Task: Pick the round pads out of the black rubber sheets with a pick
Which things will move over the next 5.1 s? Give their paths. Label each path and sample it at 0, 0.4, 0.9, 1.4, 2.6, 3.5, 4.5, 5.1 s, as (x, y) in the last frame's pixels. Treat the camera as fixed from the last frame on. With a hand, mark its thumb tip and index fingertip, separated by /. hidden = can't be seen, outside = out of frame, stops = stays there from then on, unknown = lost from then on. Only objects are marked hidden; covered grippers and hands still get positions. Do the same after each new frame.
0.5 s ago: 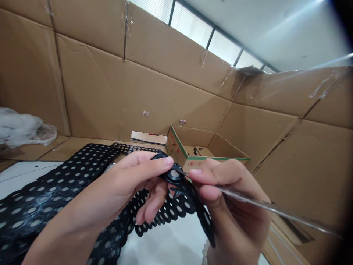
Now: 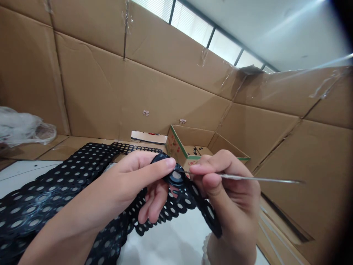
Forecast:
black rubber sheet with round pads: (179, 191) (181, 193) (180, 192) (180, 192) (179, 193) (174, 150) (159, 139) (163, 138)
metal tweezer pick: (243, 177) (246, 168) hidden hidden hidden (265, 207) (213, 215) (205, 206)
left hand: (183, 165)/(162, 202) (183, 162)/(163, 203) (183, 160)/(163, 209) (183, 159)/(165, 208) (184, 162)/(164, 207) (170, 146)/(168, 167) (168, 169)/(179, 171) (171, 162)/(170, 180)
right hand: (203, 173)/(193, 175) (217, 167)/(204, 169) unknown

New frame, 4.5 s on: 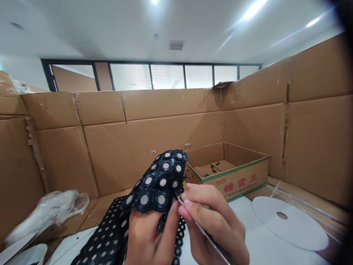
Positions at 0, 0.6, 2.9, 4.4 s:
black rubber sheet with round pads: (161, 183) (165, 179) (152, 213) (169, 218)
metal tweezer pick: (203, 231) (204, 227) hidden (207, 180)
left hand: (173, 204)/(182, 202) (175, 197)/(181, 212) (125, 254)/(143, 251) (149, 264)/(167, 256)
right hand: (190, 206)/(182, 213) (187, 198)/(181, 198) unknown

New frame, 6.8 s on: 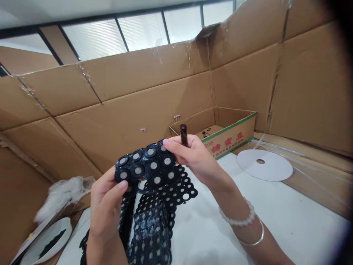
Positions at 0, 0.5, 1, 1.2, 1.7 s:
black rubber sheet with round pads: (156, 171) (150, 178) (149, 181) (148, 181) (146, 180)
metal tweezer pick: (184, 138) (177, 139) (172, 141) stops
left hand: (130, 179)/(141, 179) (127, 189)/(137, 194) (131, 189)/(146, 186) (129, 191)/(145, 186) (119, 187)/(136, 188)
right hand: (161, 141)/(179, 157) (158, 139)/(175, 157) (154, 143)/(170, 161) stops

